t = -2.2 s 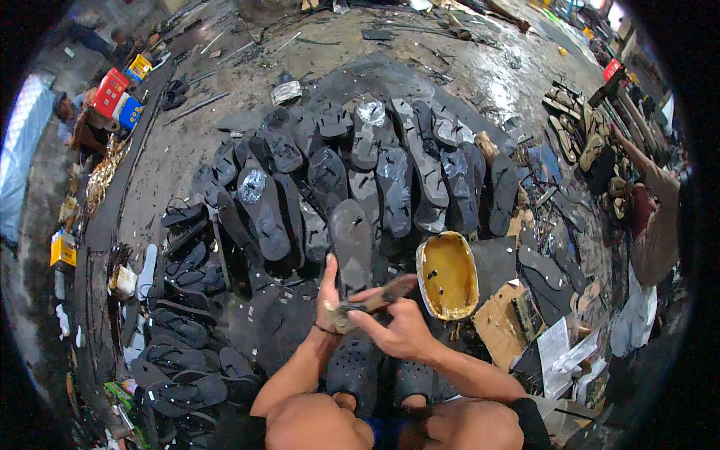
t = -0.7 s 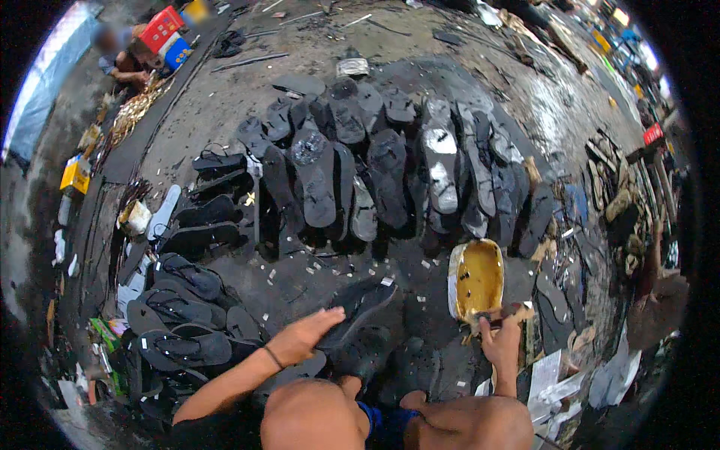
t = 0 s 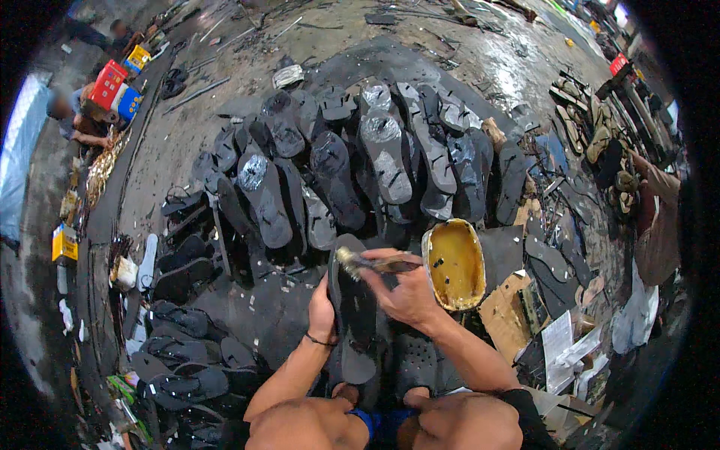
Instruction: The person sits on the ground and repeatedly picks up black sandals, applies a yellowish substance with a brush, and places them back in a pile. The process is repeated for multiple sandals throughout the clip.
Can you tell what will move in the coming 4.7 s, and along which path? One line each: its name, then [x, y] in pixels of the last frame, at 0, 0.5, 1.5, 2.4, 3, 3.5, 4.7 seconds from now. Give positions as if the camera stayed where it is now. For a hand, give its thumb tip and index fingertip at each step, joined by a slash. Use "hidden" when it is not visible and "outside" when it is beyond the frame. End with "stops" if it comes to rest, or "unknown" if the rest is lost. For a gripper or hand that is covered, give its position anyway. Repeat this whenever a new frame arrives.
wooden-handled glue brush: [377, 264] [415, 248] [385, 277] [473, 135] [497, 276] [505, 273] [490, 298]
black flip-flop sandal: [353, 306] [361, 296] [339, 238] [478, 112] hidden hidden [438, 103]
black flip-flop sandal: hidden hidden hidden hidden [191, 259] [190, 257] [380, 293]
black flip-flop sandal: hidden hidden hidden hidden [195, 280] [185, 268] [290, 315]
left hand: [328, 272]/[350, 262] [328, 274]/[347, 266] [312, 246]/[353, 248] [346, 254]/[354, 252] [210, 284]/[198, 235] [179, 278]/[165, 255] [386, 325]/[381, 307]
right hand: [368, 273]/[372, 257] [389, 251]/[393, 240] [364, 289]/[367, 275] [440, 122]/[445, 133] [489, 260]/[491, 252] [502, 263]/[496, 267] [476, 300]/[475, 298]

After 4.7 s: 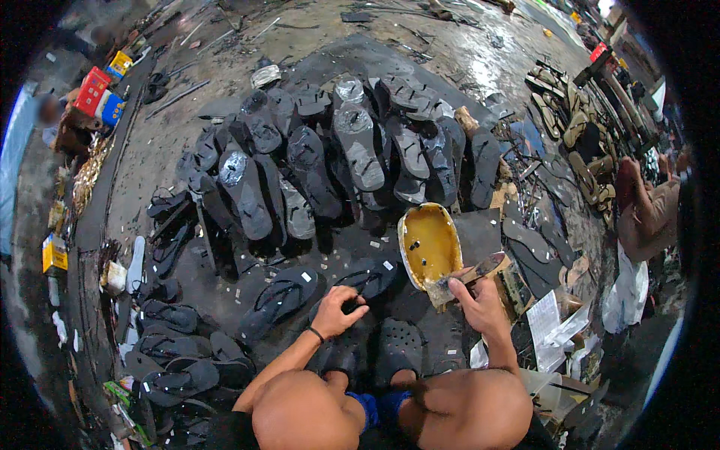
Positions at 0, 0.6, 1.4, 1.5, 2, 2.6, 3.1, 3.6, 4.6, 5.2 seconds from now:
wooden-handled glue brush: [468, 278] [396, 228] [392, 242] [364, 248] [368, 241] [381, 273] [475, 159] [473, 303] [393, 219] [356, 270]
black flip-flop sandal: [362, 282] [345, 287] [322, 295] [322, 243] [324, 225] [332, 202] [448, 110] stops
black flip-flop sandal: [279, 301] [279, 301] [279, 301] [279, 301] [279, 301] [279, 301] [283, 292] [309, 299] [348, 278] [302, 234]
left hand: [368, 311]/[363, 293] [324, 249]/[343, 240] [293, 282]/[339, 279] [295, 251]/[337, 249] [282, 227]/[333, 223] [309, 231]/[332, 227] [281, 316]/[277, 309] [332, 311]/[321, 289] [309, 252]/[329, 246] [274, 238]/[318, 235]
right hand: [454, 281]/[453, 279] [374, 245]/[379, 232] [373, 246]/[372, 237] [351, 262]/[353, 251] [342, 263]/[342, 252] [375, 263]/[374, 264] [464, 162]/[465, 164] [466, 312]/[470, 298] [363, 236]/[366, 229] [347, 266]/[351, 256]

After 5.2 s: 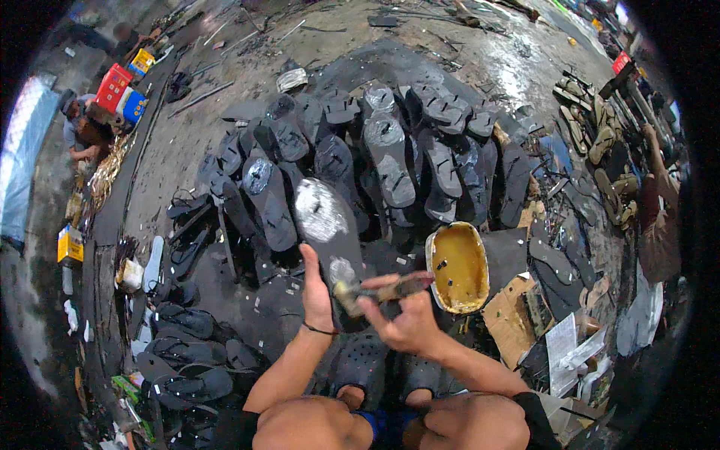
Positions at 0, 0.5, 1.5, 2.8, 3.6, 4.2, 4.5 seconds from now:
wooden-handled glue brush: [385, 291] [401, 277] [527, 224] hidden [491, 294] [462, 292] [383, 264]
black flip-flop sandal: [331, 250] [330, 238] [504, 178] stops
black flip-flop sandal: hidden hidden hidden [195, 215] [327, 324] [336, 308] [359, 308]
left hand: [302, 254]/[347, 252] [291, 234]/[338, 230] [303, 337]/[306, 332] [202, 228]/[200, 215] [326, 360]/[314, 334] [361, 309]/[349, 283] [330, 272]/[351, 265]
right hand: [376, 288]/[380, 277] [387, 278]/[387, 270] [521, 225]/[517, 231] [526, 262]/[527, 265] [487, 291]/[499, 285] [447, 301]/[450, 292] [377, 271]/[383, 258]

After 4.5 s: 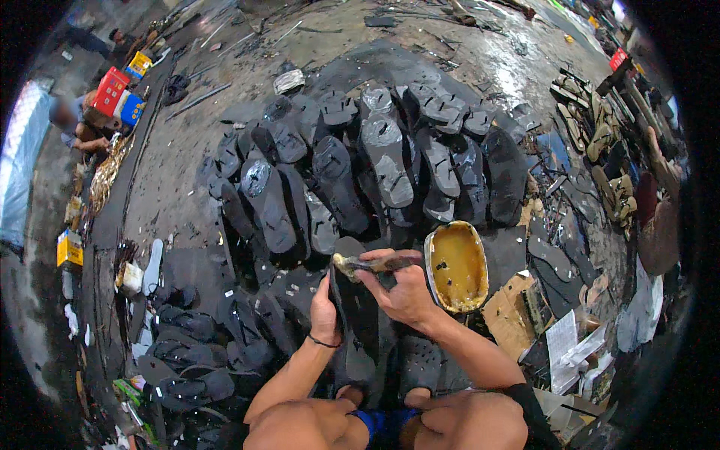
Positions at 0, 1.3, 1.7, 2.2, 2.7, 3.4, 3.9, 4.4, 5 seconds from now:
wooden-handled glue brush: [377, 264] [395, 280] [394, 274] [413, 242] [393, 244] [402, 277] [492, 296] [485, 299] [448, 280]
black flip-flop sandal: [356, 309] [345, 246] [336, 246] [325, 241] [325, 245] [195, 245] [205, 248] stops
black flip-flop sandal: [277, 321] [277, 321] [277, 321] [277, 321] [277, 321] [277, 321] [326, 318] [341, 296] [351, 289]
left hand: [325, 274]/[345, 266] [329, 277]/[342, 265] [326, 261]/[333, 260] [298, 250]/[331, 243] [301, 250]/[347, 251] [179, 271]/[192, 265] [313, 340]/[304, 321] [343, 321]/[325, 311] [375, 292]/[368, 270]
right hand: [371, 272]/[376, 258] [374, 306]/[375, 294] [375, 295]/[375, 280] [379, 255]/[381, 246] [354, 273]/[358, 260] [396, 278]/[393, 273] [482, 297]/[494, 290] [470, 307]/[470, 301] [429, 287]/[434, 271]

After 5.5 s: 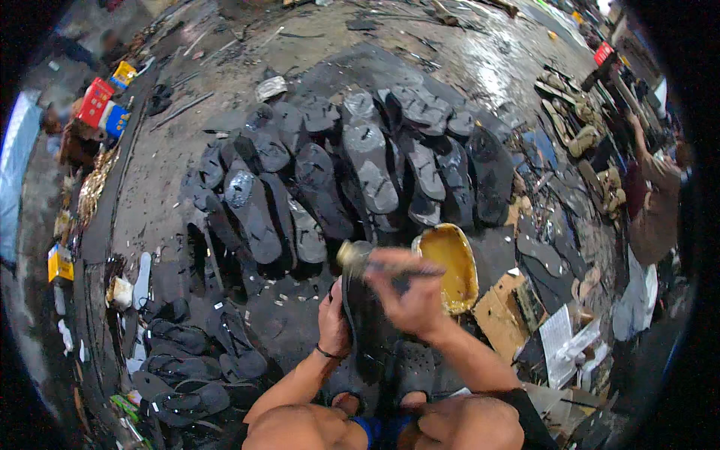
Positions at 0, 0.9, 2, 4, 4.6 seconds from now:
wooden-handled glue brush: [388, 267] [374, 278] [470, 264] [385, 283] [428, 257]
black flip-flop sandal: [364, 309] [309, 256] [300, 186] stops
black flip-flop sandal: [236, 341] [236, 341] [236, 341] [360, 313] [335, 345]
left hand: [328, 279]/[348, 274] [285, 260]/[330, 257] [271, 317]/[240, 304] [329, 280]/[350, 274] [310, 328]/[340, 326]
right hand: [376, 270]/[383, 258] [362, 283]/[367, 273] [445, 272]/[449, 262] [378, 275]/[380, 265] [412, 260]/[402, 258]

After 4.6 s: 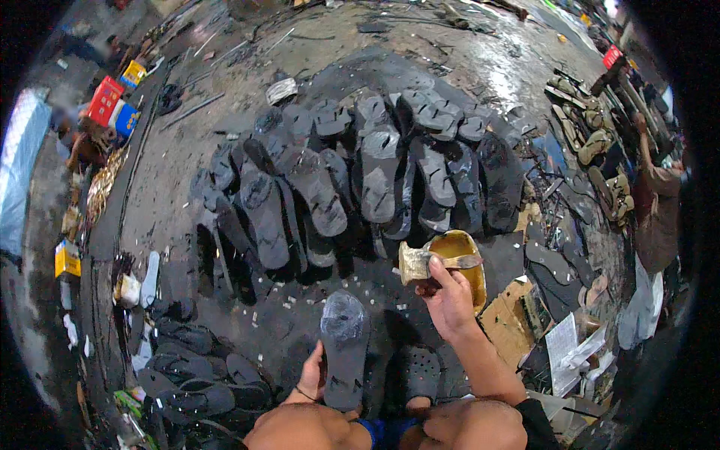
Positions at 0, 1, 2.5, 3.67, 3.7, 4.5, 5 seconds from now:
wooden-handled glue brush: [439, 263] [395, 277] [489, 301] [393, 303] [383, 309] [372, 295] [359, 275]
black flip-flop sandal: [343, 349] [336, 250] [346, 156] stops
black flip-flop sandal: hidden hidden [324, 337] [356, 314] [356, 314] [326, 325] [311, 284]
left hand: [320, 331]/[349, 330] [309, 254]/[356, 256] [307, 379]/[306, 356] [332, 294]/[351, 285] [334, 294]/[352, 285] [294, 326]/[335, 315] [279, 292]/[327, 283]
right hand: [423, 267]/[414, 264] [376, 295]/[378, 281] [480, 303]/[491, 297] [378, 300]/[383, 287] [375, 306]/[380, 292] [349, 314]/[352, 299] [331, 313]/[336, 299]

